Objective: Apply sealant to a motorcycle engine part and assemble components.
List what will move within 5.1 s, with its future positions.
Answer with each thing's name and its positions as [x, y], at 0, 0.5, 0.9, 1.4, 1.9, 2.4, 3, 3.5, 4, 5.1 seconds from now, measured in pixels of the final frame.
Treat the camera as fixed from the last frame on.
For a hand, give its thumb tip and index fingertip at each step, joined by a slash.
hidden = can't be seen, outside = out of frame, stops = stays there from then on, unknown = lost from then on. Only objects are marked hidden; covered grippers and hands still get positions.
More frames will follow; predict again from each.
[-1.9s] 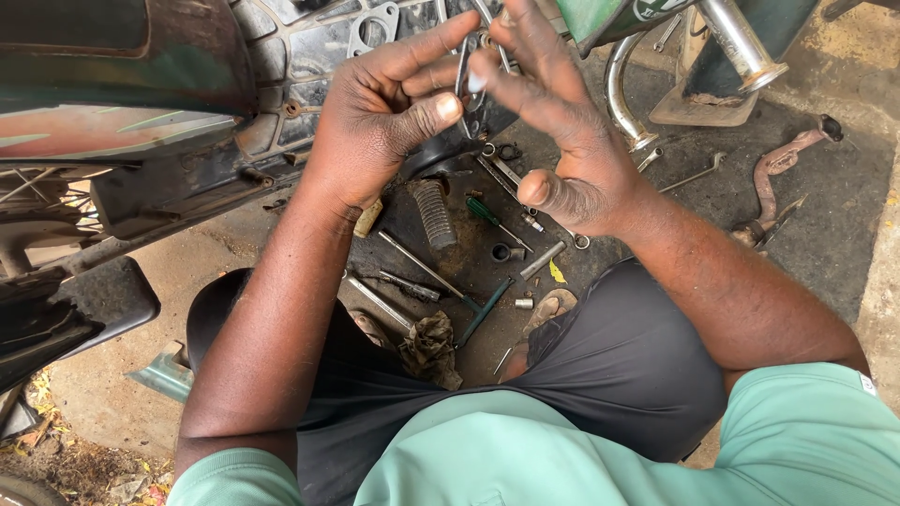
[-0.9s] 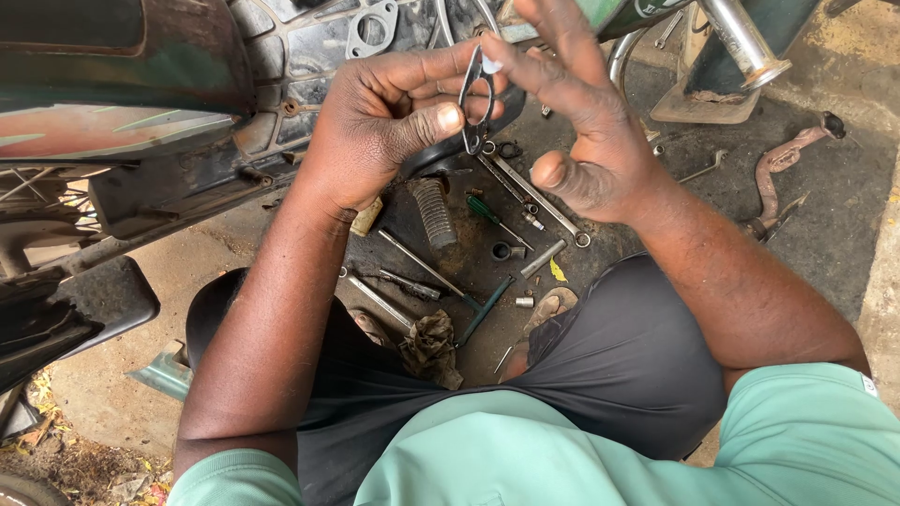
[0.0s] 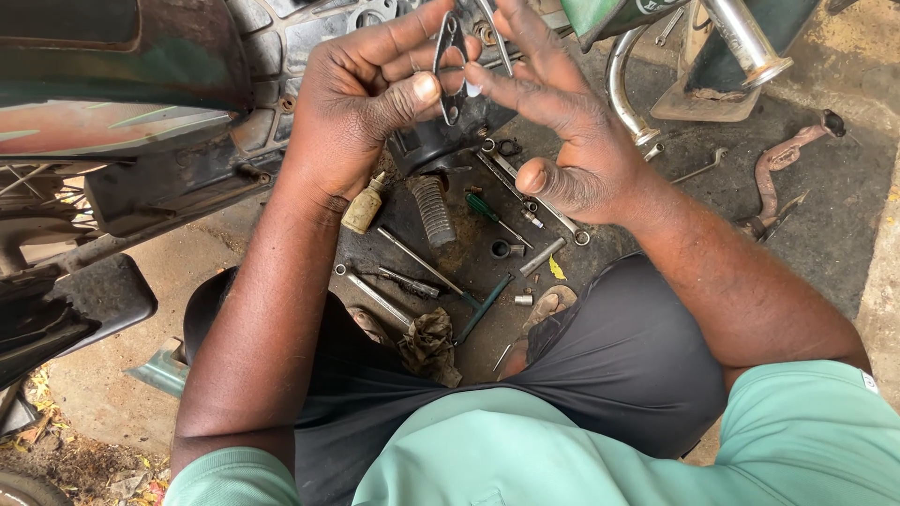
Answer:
dark oval flange gasket: [450, 69] [433, 49] [430, 46] [430, 43] [472, 91] [469, 91] [441, 57] [425, 47] [335, 29] outside
left hand: [441, 88]/[440, 10] [415, 68]/outside [413, 66]/outside [415, 58]/[411, 6] [464, 116]/[474, 43] [458, 115]/[467, 46] [425, 81]/[436, 24] [409, 61]/[412, 13] [299, 12]/[302, 3] [427, 22]/outside
right hand: [531, 194]/[478, 94] [535, 212]/[463, 118] [516, 211]/[455, 107] [522, 219]/[459, 120] [539, 192]/[488, 69] [534, 202]/[479, 90] [494, 234]/[453, 135] [500, 225]/[453, 123] [447, 125]/[456, 18] [500, 27]/outside

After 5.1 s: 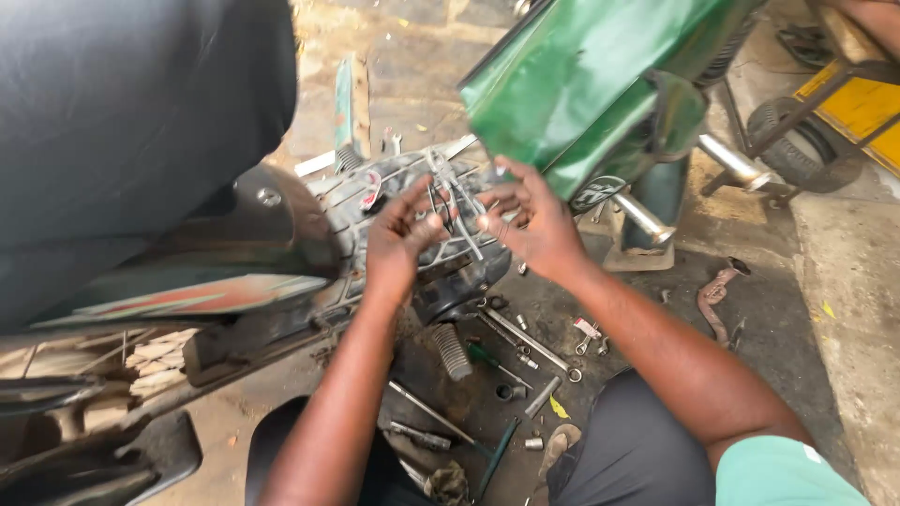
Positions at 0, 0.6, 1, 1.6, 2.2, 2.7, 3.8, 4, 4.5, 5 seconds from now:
dark oval flange gasket: [440, 207] [473, 229] [496, 245] [502, 268] [493, 269] [486, 266] [480, 259] stops
left hand: [427, 222]/[416, 181] [475, 252]/[472, 208] [481, 260]/[480, 220] [493, 276]/[500, 236] [483, 277]/[490, 244] [480, 272]/[484, 235] [476, 268]/[477, 231] stops
right hand: [475, 222]/[492, 161] [492, 261]/[512, 195] [501, 275]/[534, 202] [495, 317]/[538, 219] [486, 317]/[521, 223] [501, 337]/[491, 248] [531, 324]/[489, 253] [530, 329]/[487, 256] [522, 320]/[488, 244] [525, 324]/[486, 243]

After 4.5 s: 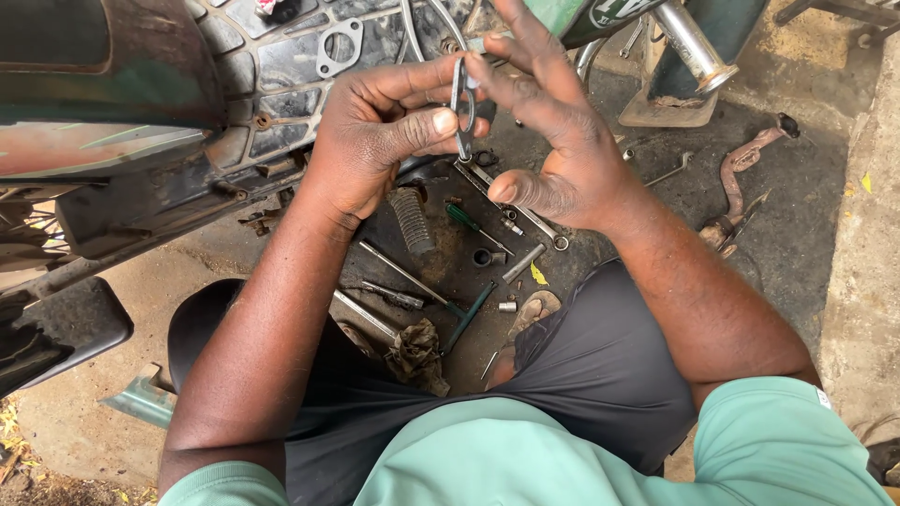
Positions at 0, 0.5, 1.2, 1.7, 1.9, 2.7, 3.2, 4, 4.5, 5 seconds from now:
dark oval flange gasket: [463, 108] [459, 102] [450, 94] [445, 86] [429, 71] [428, 62] [421, 64] [430, 66] [452, 87] [443, 80]
left hand: [452, 121]/[463, 61] [447, 114]/[454, 57] [439, 108]/[447, 51] [435, 98]/[440, 41] [411, 76]/[418, 25] [410, 76]/[415, 24] [401, 69]/[408, 20] [408, 81]/[413, 34] [433, 99]/[437, 42] [429, 94]/[433, 38]
right hand: [504, 203]/[470, 79] [507, 208]/[467, 78] [499, 227]/[462, 118] [482, 238]/[452, 123] [477, 242]/[439, 130] [477, 233]/[443, 114] [483, 238]/[450, 133] [488, 217]/[459, 95] [481, 219]/[463, 77] [485, 214]/[466, 97]

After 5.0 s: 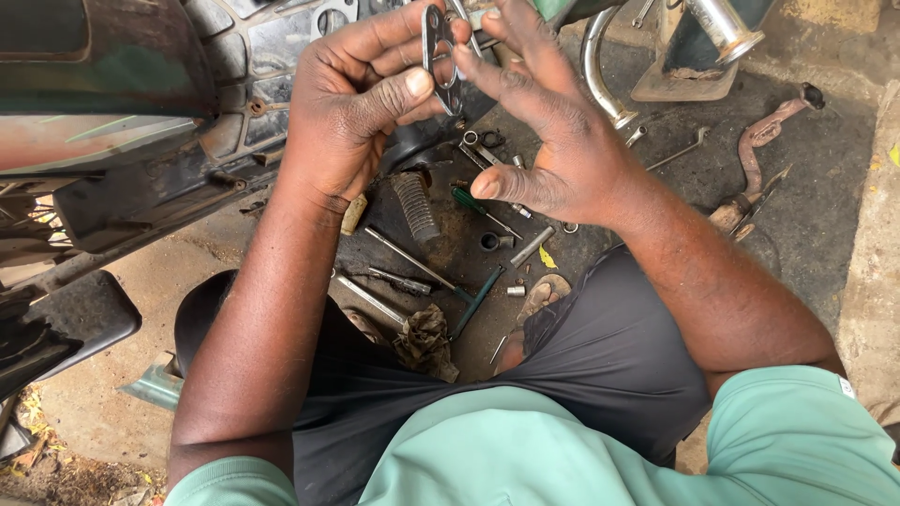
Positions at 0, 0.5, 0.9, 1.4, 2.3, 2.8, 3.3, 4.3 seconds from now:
dark oval flange gasket: [440, 60] [437, 56] [421, 40] [423, 38] hidden hidden [445, 97] [467, 103]
grey oval flange gasket: [333, 20] [333, 20] [333, 20] [333, 20] [333, 20] [356, 37] [441, 98] [471, 101]
left hand: [425, 76]/[429, 15] [421, 74]/[422, 11] [398, 53]/[405, 5] [399, 48]/[403, 1] unknown
right hand: [485, 201]/[465, 79] [493, 193]/[466, 69] [475, 220]/[445, 99] [474, 213]/[447, 90] [362, 68]/outside [364, 73]/outside [446, 158]/outside [462, 177]/[545, 8]

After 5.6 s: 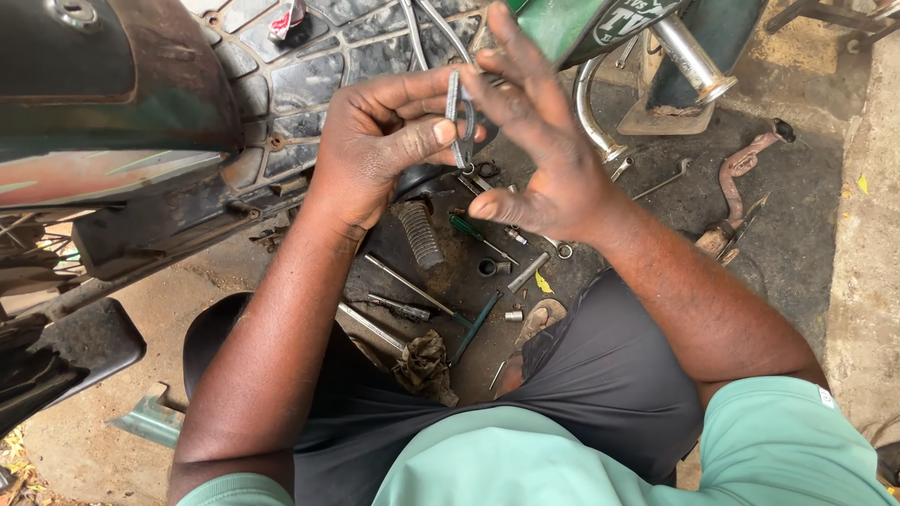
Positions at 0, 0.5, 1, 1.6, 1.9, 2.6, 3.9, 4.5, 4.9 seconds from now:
dark oval flange gasket: [458, 121] [448, 99] [452, 107] [452, 95] [432, 78] [428, 75] [445, 92] [447, 89] [454, 102]
grey oval flange gasket: [463, 121] [455, 99] [459, 108] [456, 94] [435, 77] [431, 74] [448, 92] [452, 90] [460, 103]
left hand: [449, 128]/[456, 75] [438, 109]/[448, 59] [440, 116]/[451, 67] [435, 101]/[445, 51] [419, 84]/[429, 37] [412, 80]/[420, 33] [426, 99]/[433, 44] [434, 100]/[438, 46] [443, 111]/[449, 57]
right hand: [483, 218]/[470, 93] [473, 199]/[491, 70] [484, 215]/[496, 92] [477, 233]/[450, 116] [470, 231]/[447, 120] [484, 227]/[458, 118] [485, 215]/[476, 83] [474, 212]/[489, 80] [479, 211]/[499, 78]

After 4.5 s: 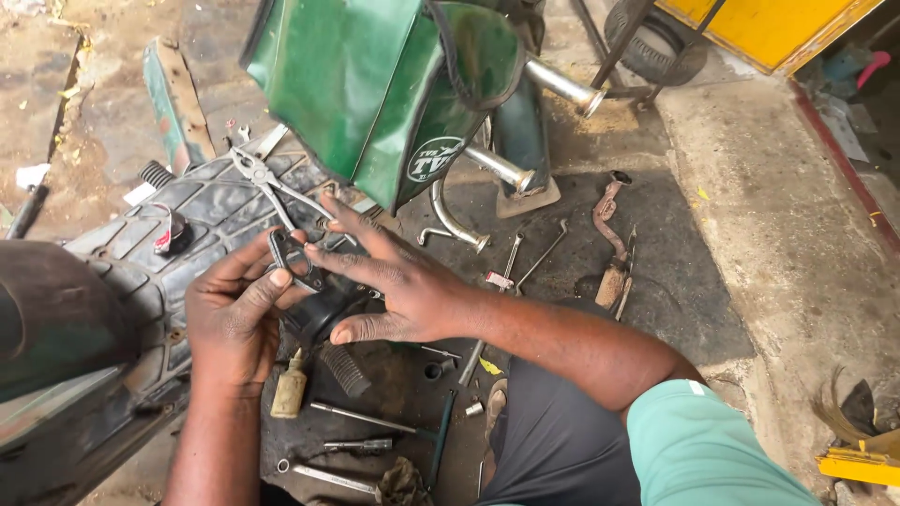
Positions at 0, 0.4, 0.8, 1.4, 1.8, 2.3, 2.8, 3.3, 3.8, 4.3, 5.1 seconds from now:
dark oval flange gasket: [294, 260] [305, 266] [315, 266] [308, 271] [314, 269] [299, 262] [273, 248] [271, 248] [276, 241] [284, 250] [347, 266]
grey oval flange gasket: [297, 260] [307, 266] [318, 266] [311, 271] [317, 269] [300, 262] [274, 248] [273, 248] [279, 240] [286, 249] [349, 265]
left hand: [285, 272]/[276, 233] [296, 277]/[289, 237] [300, 279]/[298, 240] [295, 282]/[295, 241] [297, 282]/[300, 244] [286, 273]/[282, 236] [265, 262]/[254, 225] [259, 261]/[252, 226] [261, 259]/[256, 221] [272, 261]/[267, 224] [338, 267]/[335, 220]
right hand: [341, 346]/[307, 253] [343, 345]/[314, 248] [341, 350]/[311, 249] [341, 346]/[297, 254] [340, 340]/[300, 248] [347, 347]/[310, 262] [348, 372]/[303, 297] [345, 375]/[297, 286] [342, 355]/[295, 267] [347, 353]/[295, 273] [358, 313]/[339, 227]

